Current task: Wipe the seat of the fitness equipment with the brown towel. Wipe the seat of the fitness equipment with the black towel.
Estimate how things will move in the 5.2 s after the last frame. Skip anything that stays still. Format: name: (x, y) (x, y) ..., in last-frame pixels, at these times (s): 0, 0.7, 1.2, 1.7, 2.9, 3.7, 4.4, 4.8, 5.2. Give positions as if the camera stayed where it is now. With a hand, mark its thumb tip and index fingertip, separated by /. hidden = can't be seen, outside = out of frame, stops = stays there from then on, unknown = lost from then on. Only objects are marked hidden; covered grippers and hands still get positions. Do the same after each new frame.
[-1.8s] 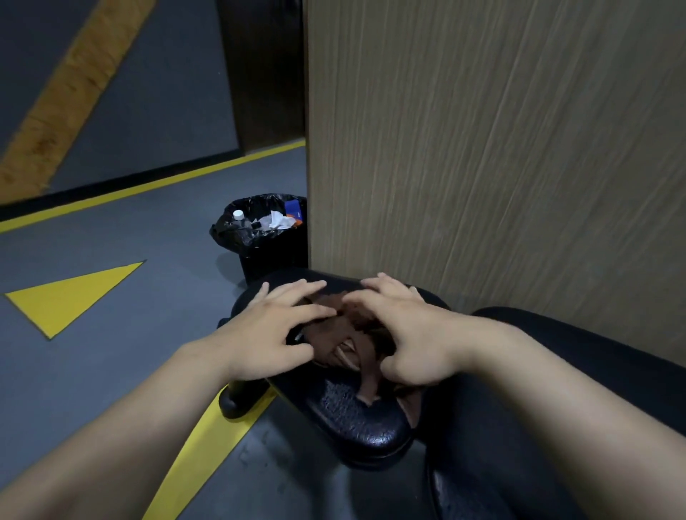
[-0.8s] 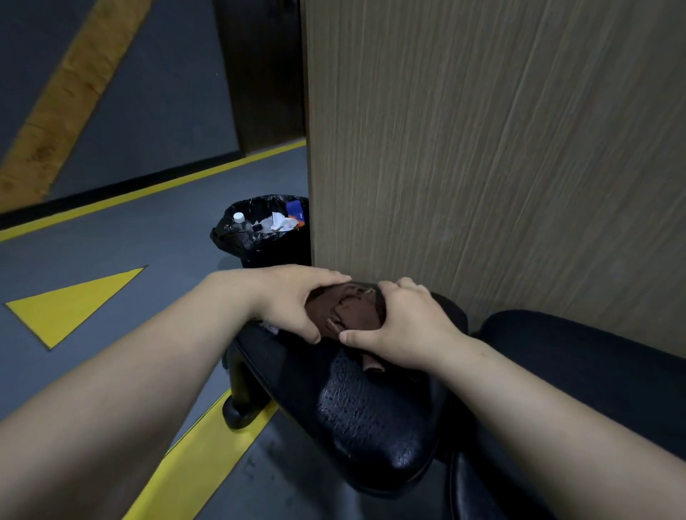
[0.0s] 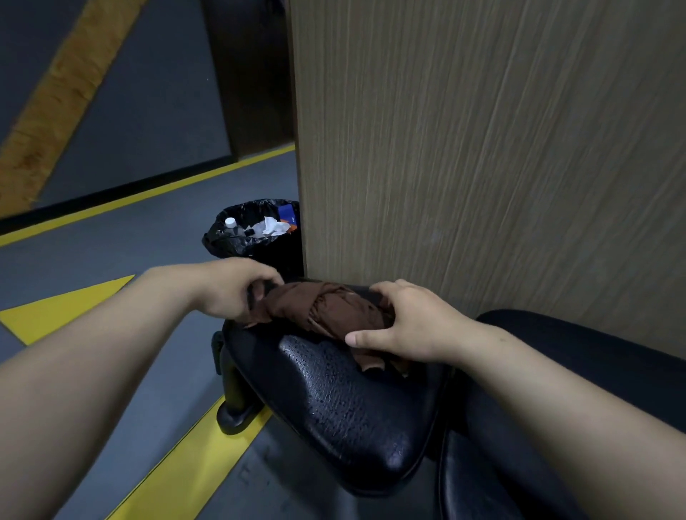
left hand: (256, 322)/(286, 298) (283, 311)/(303, 299) (293, 321)/(322, 271) (307, 334)/(330, 304) unknown
right hand: (346, 340)/(368, 287) (351, 343)/(361, 307) (341, 338)/(361, 283) (339, 346)/(353, 312) unknown

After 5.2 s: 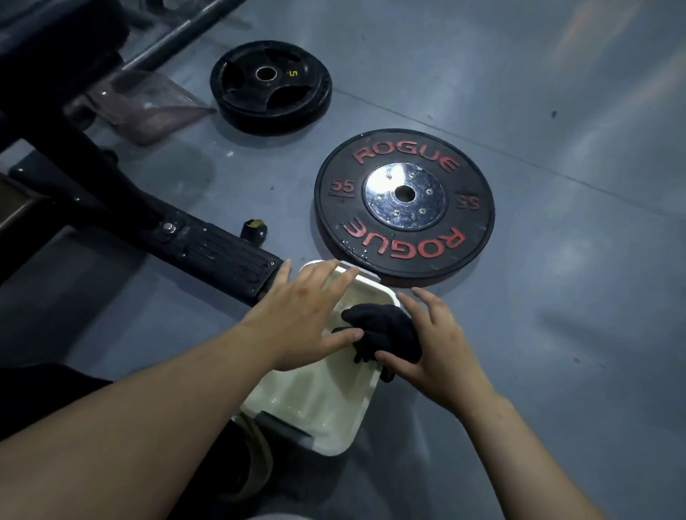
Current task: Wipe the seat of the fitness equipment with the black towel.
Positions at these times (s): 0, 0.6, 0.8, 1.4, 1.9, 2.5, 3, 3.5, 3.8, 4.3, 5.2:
black towel: (384, 332) (377, 332) (377, 325) (329, 230) outside outside outside outside outside outside outside
left hand: (362, 327)/(353, 261) (364, 326)/(363, 268) (359, 331)/(356, 264) (299, 245)/(285, 211) outside outside outside outside outside outside outside
right hand: (380, 353)/(398, 292) (375, 350)/(380, 311) (384, 347)/(385, 304) (309, 258)/(293, 171) unknown

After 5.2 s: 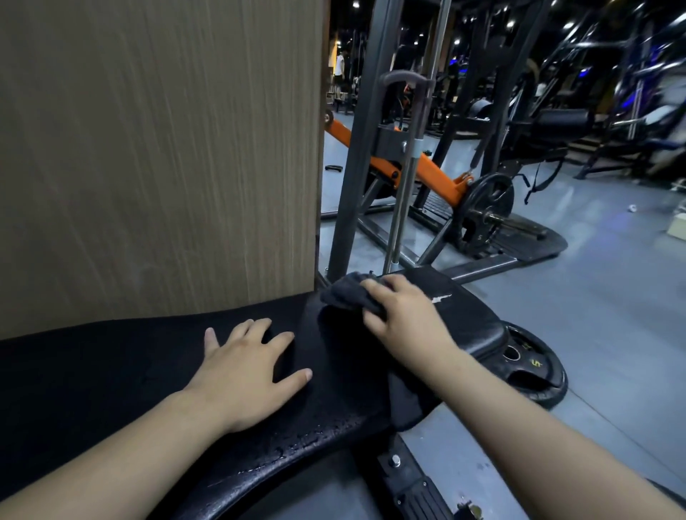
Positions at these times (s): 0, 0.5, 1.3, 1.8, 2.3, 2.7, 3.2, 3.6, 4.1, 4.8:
black towel: (384, 332) (438, 334) (454, 286) (456, 334) (431, 324) (404, 312) (425, 301) (474, 317) (492, 355) (441, 354)
left hand: (310, 366)/(293, 326) (353, 355)/(335, 317) (365, 354)/(338, 310) (366, 353)/(339, 311) (368, 354)/(341, 313) stops
right hand: (366, 315)/(363, 285) (396, 306)/(421, 271) (435, 285)/(429, 269) (446, 340)/(438, 322) (374, 302)/(371, 283) (361, 293)/(356, 279) (387, 266)/(388, 261) (441, 275)/(444, 264) (466, 321)/(469, 300) (439, 372)/(420, 327)

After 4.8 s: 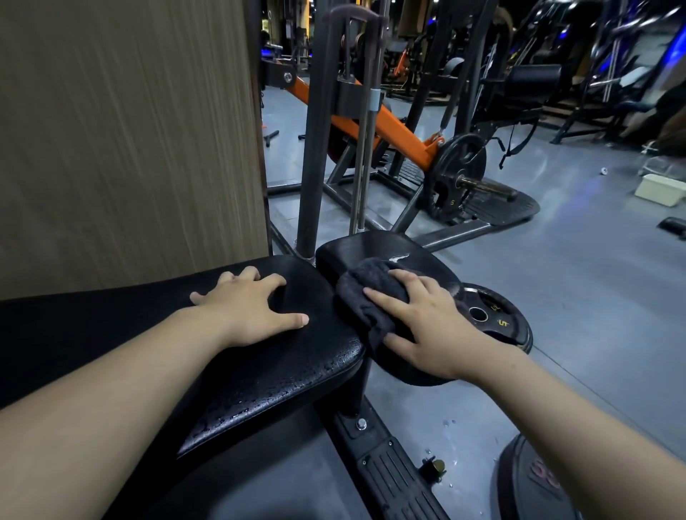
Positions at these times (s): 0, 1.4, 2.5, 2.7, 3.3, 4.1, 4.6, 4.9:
black towel: (388, 313) (389, 263) (302, 282) (274, 292) (272, 306) (176, 336) (7, 374) outside
left hand: (311, 314)/(288, 282) (307, 311)/(285, 277) (83, 381)/(76, 329) (69, 380)/(64, 329) (29, 406)/(31, 338) outside outside outside
right hand: (384, 331)/(368, 287) (358, 240)/(377, 219) (259, 282)/(269, 258) (229, 286)/(251, 253) (232, 299)/(253, 256) (125, 332)/(162, 285) outside outside

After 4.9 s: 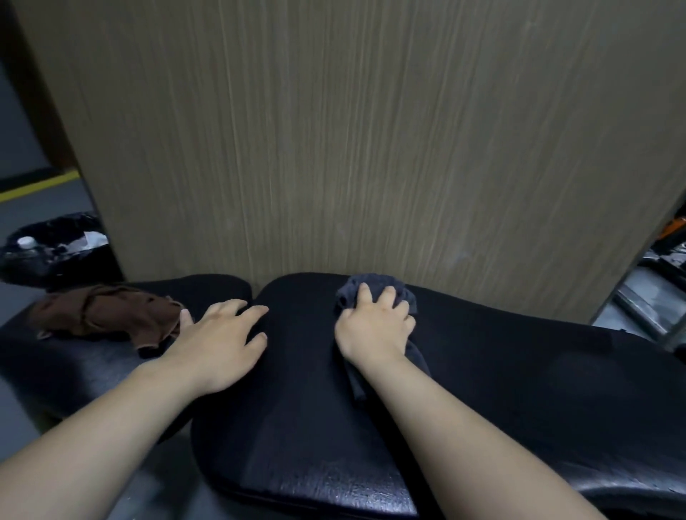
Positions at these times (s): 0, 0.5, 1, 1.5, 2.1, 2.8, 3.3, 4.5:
black towel: (375, 327) (284, 324) (271, 409) (412, 434) (579, 451) outside outside (476, 322)
left hand: (265, 328)/(266, 299) (208, 319)/(228, 289) (208, 309)/(225, 284) (369, 363)/(360, 335) (477, 443)/(441, 376) (496, 429)/(450, 363) (487, 403)/(446, 349) (379, 348)/(356, 313)
right hand: (352, 306)/(367, 282) (254, 307)/(264, 280) (233, 389)/(245, 337) (389, 408)/(404, 356) (560, 440)/(567, 380) outside (675, 379)/outside (453, 292)/(457, 290)

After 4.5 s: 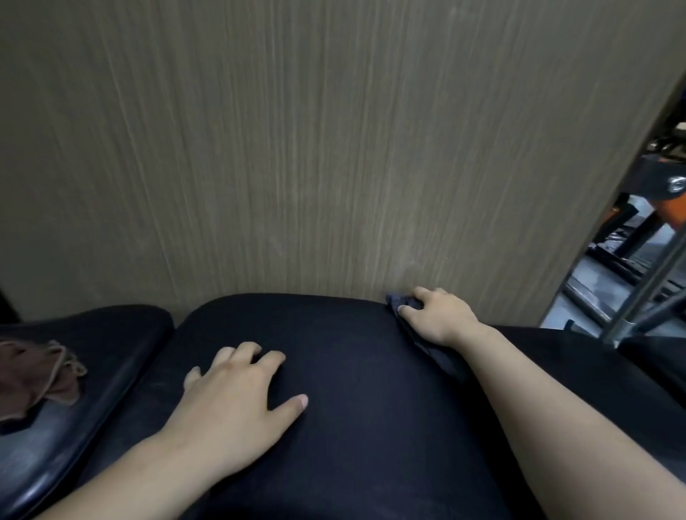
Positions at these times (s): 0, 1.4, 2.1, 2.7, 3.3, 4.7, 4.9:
black towel: (427, 335) (367, 347) (281, 343) (191, 363) (114, 449) outside outside
left hand: (311, 388)/(288, 343) (235, 369)/(215, 334) (140, 365)/(157, 341) (51, 368)/(91, 333) (4, 386)/(46, 338) (224, 478)/(224, 411) outside/(265, 434)
right hand: (401, 304)/(407, 301) (337, 314)/(354, 280) (249, 308)/(271, 275) (140, 332)/(170, 306) (65, 419)/(132, 353) outside/(299, 486) outside/(382, 491)

